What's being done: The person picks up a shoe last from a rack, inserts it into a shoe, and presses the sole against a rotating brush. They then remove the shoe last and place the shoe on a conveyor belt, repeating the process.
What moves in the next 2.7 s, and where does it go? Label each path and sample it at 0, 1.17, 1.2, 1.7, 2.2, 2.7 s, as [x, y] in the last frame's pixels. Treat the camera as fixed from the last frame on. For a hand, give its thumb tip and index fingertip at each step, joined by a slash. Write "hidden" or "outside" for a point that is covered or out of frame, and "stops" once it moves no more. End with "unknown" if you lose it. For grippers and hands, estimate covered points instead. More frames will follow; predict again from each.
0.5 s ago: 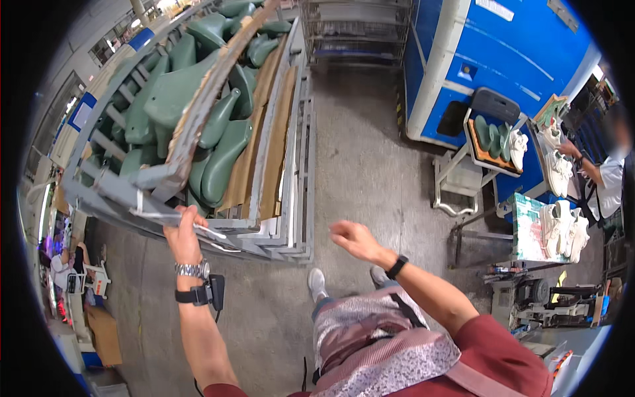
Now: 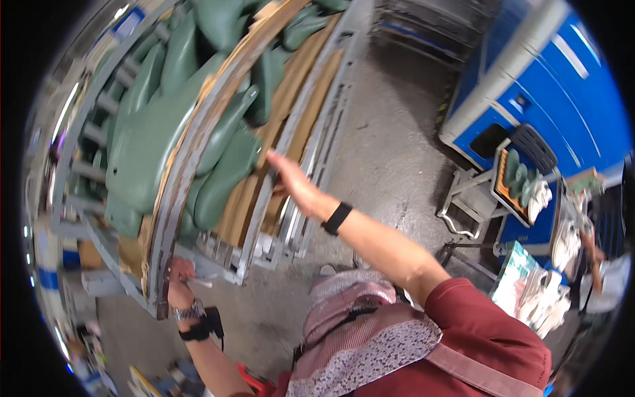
white sneaker with green last: [543, 300] [543, 300] [543, 300] [547, 296] [555, 303] [511, 389]
white sneaker with green last: [529, 296] [529, 296] [529, 296] [529, 296] [528, 298] [518, 278]
left hand: [178, 255]/[176, 266] [289, 312]/[282, 300] [299, 316]/[292, 303] [494, 292]/[497, 278] [527, 294]/[527, 289] [523, 271]/[524, 266]
right hand: [275, 152]/[268, 166] [378, 302]/[375, 294] [411, 297]/[409, 289] [542, 306]/[548, 302] [540, 310]/[544, 312] [489, 393]/outside

